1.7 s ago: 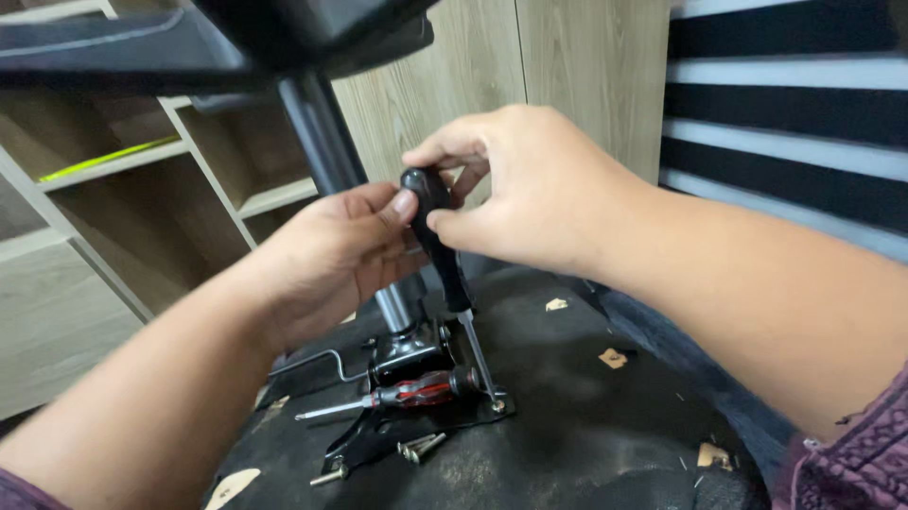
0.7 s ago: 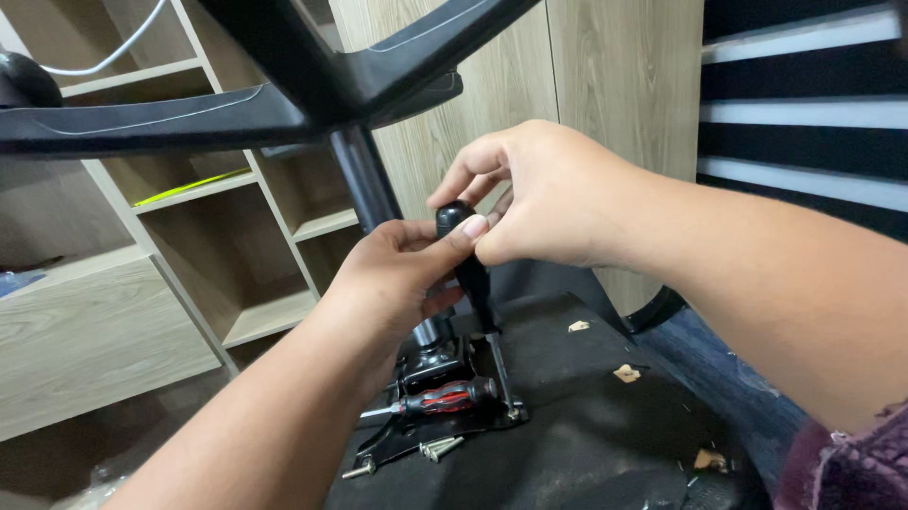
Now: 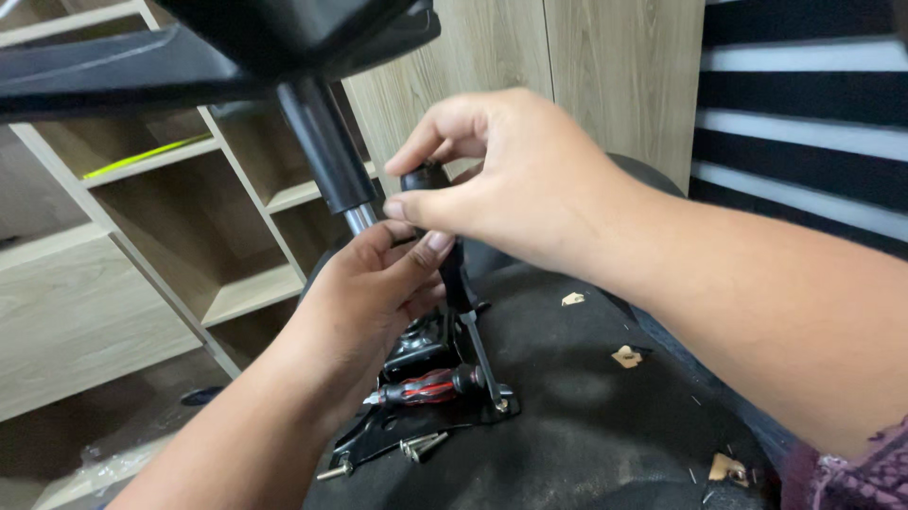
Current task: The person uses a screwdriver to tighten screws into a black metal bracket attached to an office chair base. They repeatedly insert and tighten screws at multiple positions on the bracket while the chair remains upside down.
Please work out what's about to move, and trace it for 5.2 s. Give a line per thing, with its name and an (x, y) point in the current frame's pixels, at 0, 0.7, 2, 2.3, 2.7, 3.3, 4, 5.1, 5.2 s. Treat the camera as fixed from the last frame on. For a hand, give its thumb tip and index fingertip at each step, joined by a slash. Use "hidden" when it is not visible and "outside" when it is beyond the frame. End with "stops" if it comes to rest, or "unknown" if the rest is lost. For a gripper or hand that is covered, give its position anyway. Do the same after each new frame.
left hand: (437, 229)/(456, 231) (445, 238)/(477, 239) (468, 291)/(458, 279) (449, 269)/(476, 274) (445, 274)/(459, 281) (444, 280)/(468, 273) (450, 272)/(461, 280) (458, 280)/(464, 265) (464, 285)/(450, 273)
right hand: (409, 212)/(400, 175) (416, 176)/(417, 148) (396, 190)/(422, 166) (412, 179)/(406, 158) (407, 183)/(396, 162) (407, 181)/(414, 154) (413, 183)/(420, 151) (415, 175)/(413, 150) (393, 197)/(408, 163)

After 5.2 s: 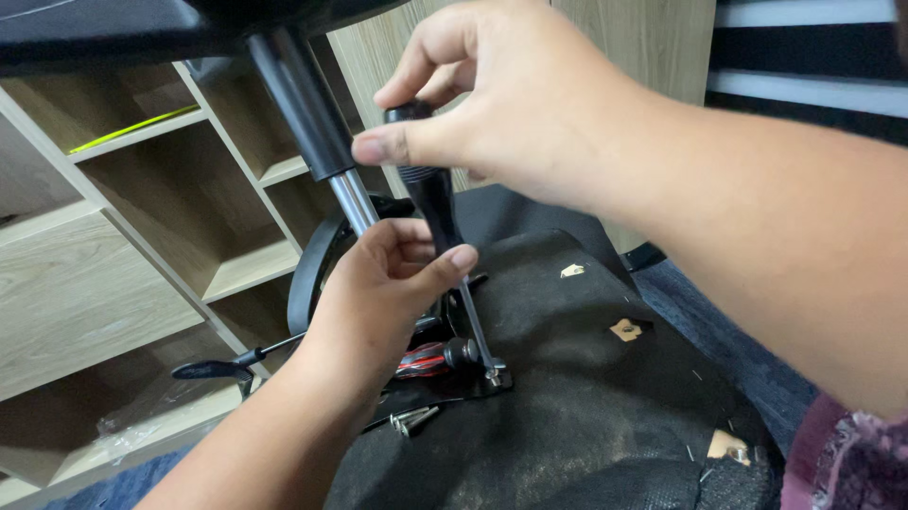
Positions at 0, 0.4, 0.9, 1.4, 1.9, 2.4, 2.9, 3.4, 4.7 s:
black-handled flathead screwdriver: (450, 241) (450, 240) (451, 238) (454, 242) (464, 236) (450, 243) (447, 233) (440, 247) (442, 266)
left hand: (463, 253)/(448, 242) (454, 248)/(471, 244) (469, 245)/(481, 240) (453, 251)/(460, 251) (472, 251)/(489, 257) (430, 233)/(462, 252) (433, 236)/(463, 248) (442, 239)/(462, 250) (466, 273)/(438, 269)
right hand: (374, 154)/(392, 116) (392, 123)/(396, 89) (389, 131)/(395, 93) (384, 140)/(400, 118) (412, 115)/(422, 68) (386, 127)/(379, 84) (366, 109)/(381, 95) (369, 121)/(368, 107) (369, 144)/(381, 125)

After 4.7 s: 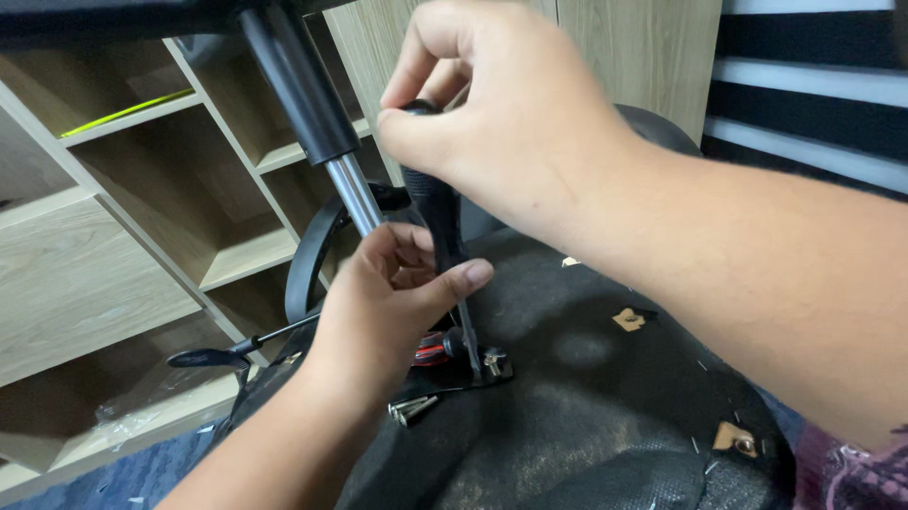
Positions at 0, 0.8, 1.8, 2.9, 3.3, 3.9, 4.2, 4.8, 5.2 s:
black-handled flathead screwdriver: (451, 248) (327, 310) (347, 346) stops
left hand: (474, 257)/(445, 253) (345, 299)/(360, 286) (339, 322)/(367, 319) stops
right hand: (380, 118)/(393, 99) (475, 369)/(496, 325) (489, 374)/(458, 367) (472, 379)/(498, 367) (486, 377)/(473, 369) (483, 367)/(470, 356) (481, 378)/(456, 362) (482, 370)/(475, 353) (462, 387)/(456, 362)

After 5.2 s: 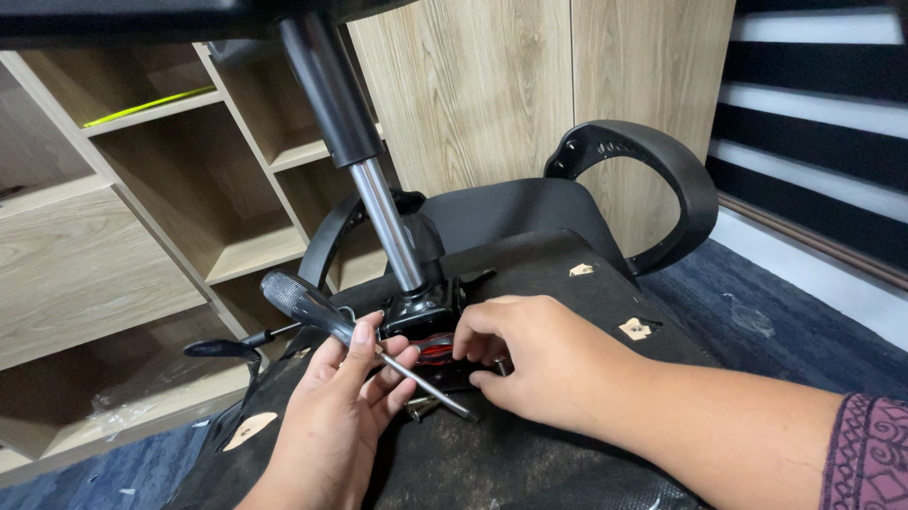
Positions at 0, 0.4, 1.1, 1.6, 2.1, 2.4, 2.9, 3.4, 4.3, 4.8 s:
right hand: (472, 383)/(466, 359) (480, 378)/(489, 354) (482, 382)/(481, 364) (492, 366)/(471, 354) (478, 378)/(505, 359) (498, 368)/(478, 356) (483, 379)/(500, 352) (502, 363)/(476, 363) (495, 361)/(481, 361) (490, 369)/(516, 352)

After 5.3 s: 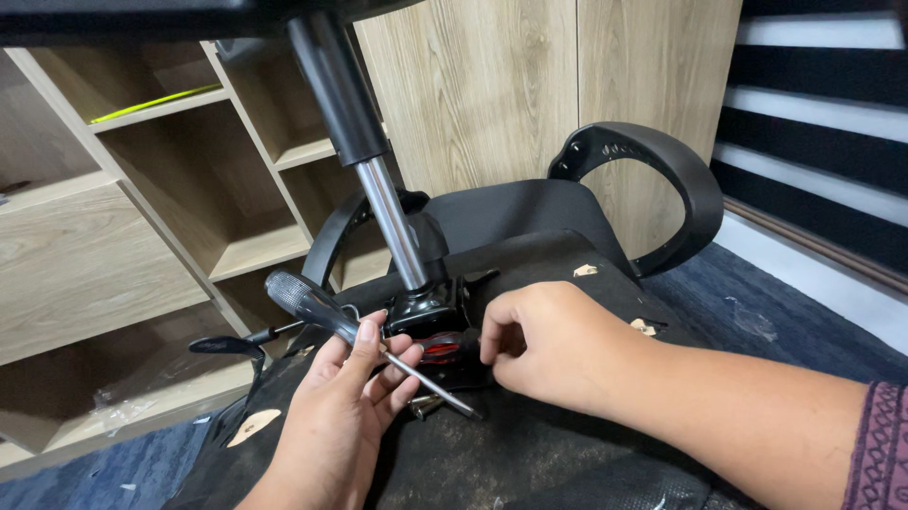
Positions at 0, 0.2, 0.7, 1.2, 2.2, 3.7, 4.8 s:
black-handled flathead screwdriver: (370, 343) (370, 342) (369, 342) (367, 343) (366, 344) (412, 294) (476, 295)
silver screw: (502, 360) (501, 357) (504, 365) (496, 359) (497, 363) (495, 381) (495, 381)
left hand: (362, 318)/(386, 320) (362, 316)/(385, 318) (362, 316)/(387, 318) (363, 318)/(387, 319) (356, 321)/(382, 322) (387, 331)/(400, 283) (350, 455)/(350, 430)
right hand: (503, 369)/(495, 358) (475, 367)/(491, 348) (492, 360)/(487, 342) (480, 372)/(484, 331) (490, 350)/(483, 317) (455, 317)/(444, 264) (528, 256)/(513, 268)

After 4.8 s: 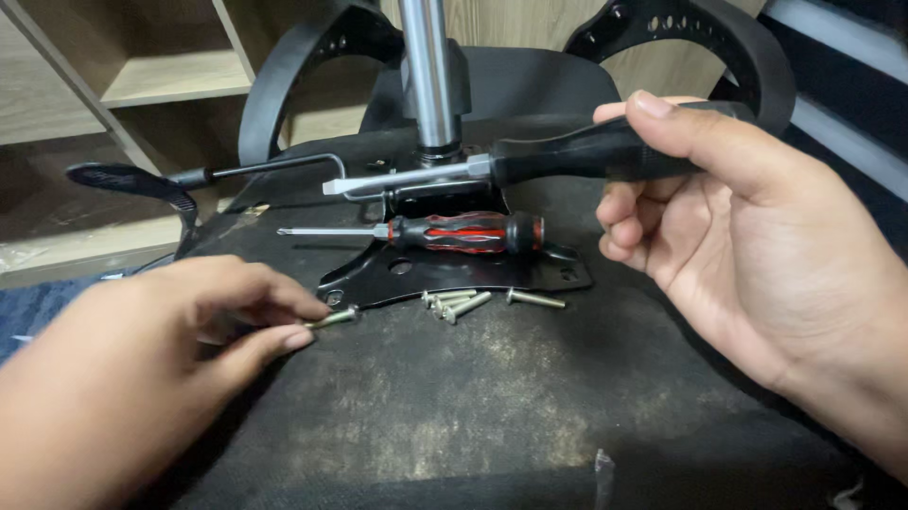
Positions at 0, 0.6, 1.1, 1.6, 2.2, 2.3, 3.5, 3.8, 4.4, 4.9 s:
black-handled flathead screwdriver: (539, 159) (584, 140) (592, 122) (594, 112) (597, 114) (596, 117) (598, 129) (583, 148) (598, 138) (726, 58)
red and black screwdriver: (411, 232) (411, 232) (367, 203) (250, 179) (387, 230) (386, 233) stops
silver screw: (535, 299) (535, 299) (535, 299) (535, 299) (535, 299) (535, 299) (535, 299) (535, 299) (535, 299) (548, 278)
silver screw: (332, 319) (412, 297) (412, 297) (412, 297) (412, 297) (412, 297) (412, 297) (412, 297) (412, 297) hidden
left hand: (305, 344)/(305, 314) (362, 287)/(372, 251) (317, 225)/(296, 246) (205, 177)/(217, 223) (342, 251)/(326, 239) (345, 258)/(331, 248) (156, 293)/(142, 271) (290, 250)/(276, 235) (448, 316)/(436, 289) (527, 303)/(521, 281)
right hand: (656, 107)/(603, 130) (716, 84)/(673, 125) (717, 73)/(691, 120) (721, 68)/(696, 112) (728, 66)/(695, 116) (726, 67)/(688, 116) (718, 61)/(679, 121) (719, 55)/(671, 121) (754, 45)/(716, 121) outside/(827, 32)

